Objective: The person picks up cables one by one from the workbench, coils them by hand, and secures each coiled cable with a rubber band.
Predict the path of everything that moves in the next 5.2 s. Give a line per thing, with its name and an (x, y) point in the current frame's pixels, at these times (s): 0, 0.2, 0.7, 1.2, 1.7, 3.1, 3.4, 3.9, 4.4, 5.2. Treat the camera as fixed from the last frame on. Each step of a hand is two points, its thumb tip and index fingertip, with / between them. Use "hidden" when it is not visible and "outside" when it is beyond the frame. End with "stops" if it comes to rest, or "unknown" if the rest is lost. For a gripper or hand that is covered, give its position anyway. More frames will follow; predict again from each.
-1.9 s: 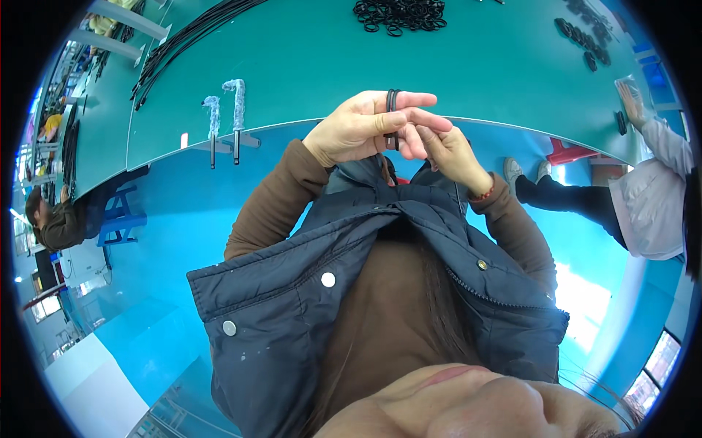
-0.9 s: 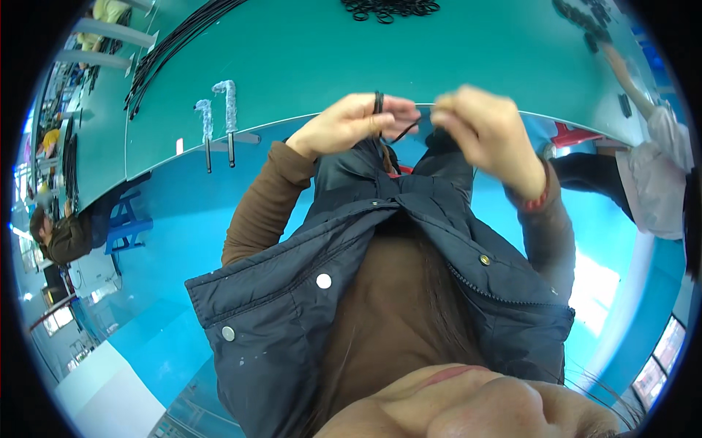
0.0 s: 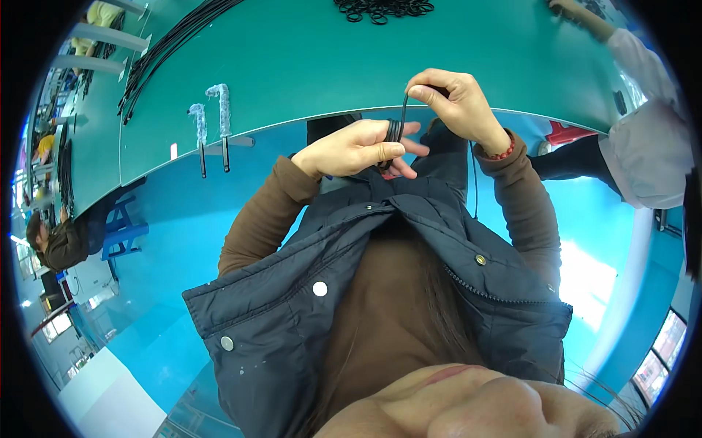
black cable: (394, 136) (389, 127) (388, 127) (369, 112) (384, 111) (393, 94) (390, 92) (387, 96) (391, 89) (391, 88)
left hand: (401, 147)/(418, 137) (397, 138)/(410, 130) (393, 114)/(418, 118) (367, 96)/(402, 88) (391, 115)/(406, 92) (403, 111)/(415, 115) (399, 107)/(414, 113) (399, 108)/(416, 94) (400, 98)/(412, 96) (401, 118)/(406, 116)
right hand: (413, 92)/(412, 91) (411, 89)/(408, 89) (412, 70)/(411, 70) (406, 120)/(399, 118) (426, 93)/(425, 85) (378, 102)/(364, 88) (380, 98)/(362, 84) (404, 60)/(368, 72) (374, 90)/(368, 91) (375, 86)/(366, 82)

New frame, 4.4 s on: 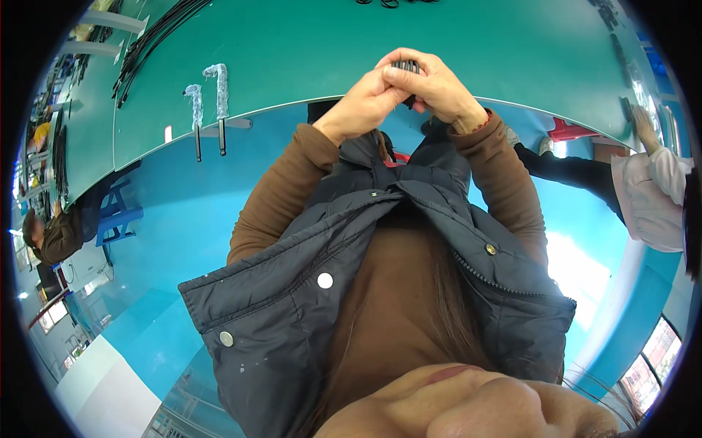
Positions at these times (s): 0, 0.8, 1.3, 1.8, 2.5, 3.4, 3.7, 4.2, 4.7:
black cable: (406, 72) (407, 71) (398, 78) (342, 24) outside (375, 4) (398, 21) (364, 9) (403, 26)
black rubber band: hidden hidden hidden hidden outside (415, 4) (388, 15) hidden hidden
left hand: (416, 82)/(427, 82) (415, 104)/(420, 102) (408, 109)/(411, 113) (364, 37)/(369, 46) outside/(364, 9) (392, 18)/(390, 30) (399, 38)/(395, 40) (378, 15)/(383, 29) (389, 28)/(406, 34)
right hand: (389, 72)/(381, 72) (391, 68)/(380, 63) (380, 78)/(362, 69) (390, 6)/(395, 2) (404, 0)/(402, 2) (424, 17)/(405, 0) (414, 34)/outside (433, 28)/(412, 23) (396, 9)/(397, 12)

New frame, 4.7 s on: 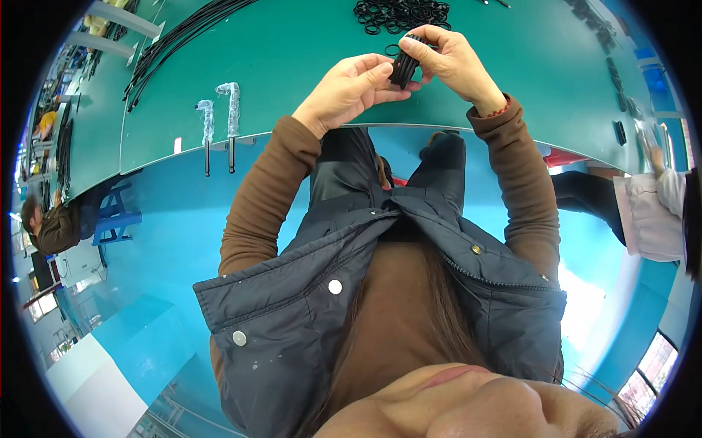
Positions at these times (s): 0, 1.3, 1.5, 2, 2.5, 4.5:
black cable: (405, 64) (406, 73) (391, 58) (393, 62) (413, 68) (585, 65)
left hand: (392, 65)/(408, 71) (404, 86)/(410, 87) (397, 75)/(403, 71) (403, 81)/(393, 74) (415, 90)/(411, 80) (153, 4)/(152, 4)
right hand: (400, 47)/(400, 48) (399, 57)/(396, 54) (414, 57)/(411, 51) (405, 68)/(402, 79) (417, 65)/(412, 63) unknown

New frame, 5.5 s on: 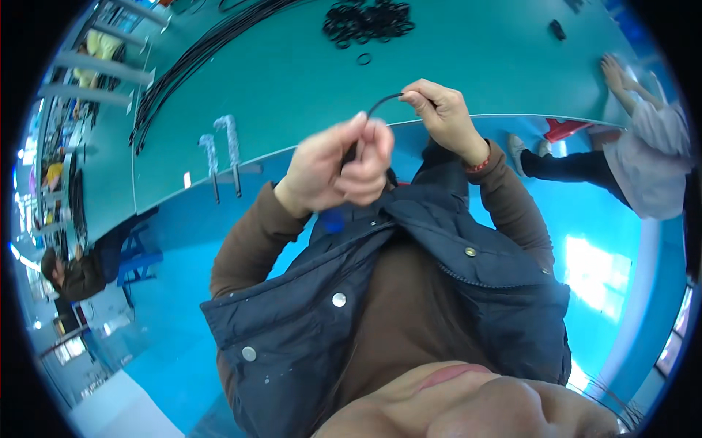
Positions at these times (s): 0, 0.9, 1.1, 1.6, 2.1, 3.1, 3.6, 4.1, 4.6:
black cable: (384, 100) (358, 118) (355, 118) (326, 97) (364, 132) (345, 109) (354, 104) (373, 111) (387, 107)
left hand: (358, 114)/(377, 151) (341, 78)/(383, 79) (355, 89)/(375, 80) (310, 74)/(348, 58) (362, 122)/(391, 111) (345, 99)/(367, 88) (364, 104)/(368, 83) (385, 120)/(395, 120) (363, 107)/(364, 94)
right hand: (408, 98)/(404, 98) (398, 149)/(395, 148) (411, 163)/(413, 155) (400, 164)/(399, 164) (387, 105)/(382, 114) (392, 112)/(385, 113) (394, 107)/(396, 101) (376, 98)/(353, 101) (370, 90)/(367, 98)

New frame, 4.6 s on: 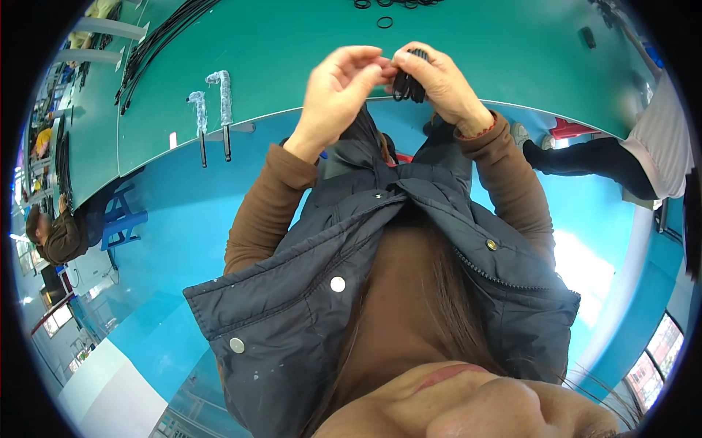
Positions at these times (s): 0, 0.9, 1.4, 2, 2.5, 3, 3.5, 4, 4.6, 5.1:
black cable: (410, 77) (381, 72) (342, 32) (367, 51) (393, 54) (353, 39) (394, 53) (399, 59) (612, 69) hidden
black rubber band: (384, 22) (384, 22) (379, 32) (401, 42) (388, 59) hidden hidden hidden hidden hidden
left hand: (383, 72)/(385, 58) (386, 95)/(392, 103) (354, 41)/(367, 42) (377, 60)/(382, 69) (392, 71)/(396, 74) (360, 45)/(377, 50) (381, 57)/(391, 60) (396, 66)/(403, 65) outside outside
right hand: (394, 55)/(388, 63) (370, 65)/(362, 63) (385, 39)/(386, 38) (415, 57)/(391, 37) (402, 75)/(384, 42) (410, 57)/(398, 40) (393, 40)/(388, 43) (402, 47)/(396, 40) (600, 62)/(608, 65) outside

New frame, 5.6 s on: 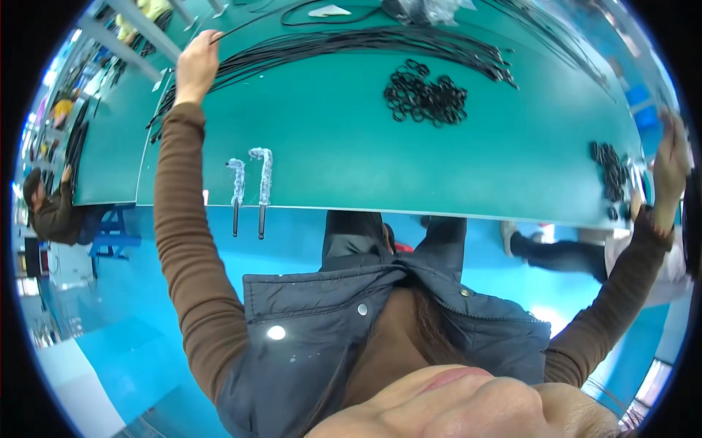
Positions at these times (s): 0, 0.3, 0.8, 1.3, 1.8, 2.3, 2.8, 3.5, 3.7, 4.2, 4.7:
black cable: (269, 13) (412, 149) (379, 236) (380, 217) (422, 226) (411, 227) (404, 202) (409, 215) (409, 227) (423, 232) (396, 187)
left hand: (219, 36)/(216, 32) (229, 99)/(231, 98) (366, 240)/(344, 251) (393, 181)/(408, 164) (425, 234)/(445, 256) (425, 211)/(439, 204) (414, 185)/(423, 167) (419, 207)/(433, 192) (426, 223)/(446, 217) (434, 216)/(454, 215) (408, 177)/(427, 164)
right hand: (667, 149)/(668, 137) (574, 259)/(581, 244) (402, 251)/(398, 245) (425, 260)/(425, 254) (443, 193)/(436, 192) (446, 229)/(448, 226) (440, 259)/(445, 257) (457, 224)/(462, 219) (442, 200)/(440, 201) (449, 206)/(450, 204) (435, 258)/(433, 251)

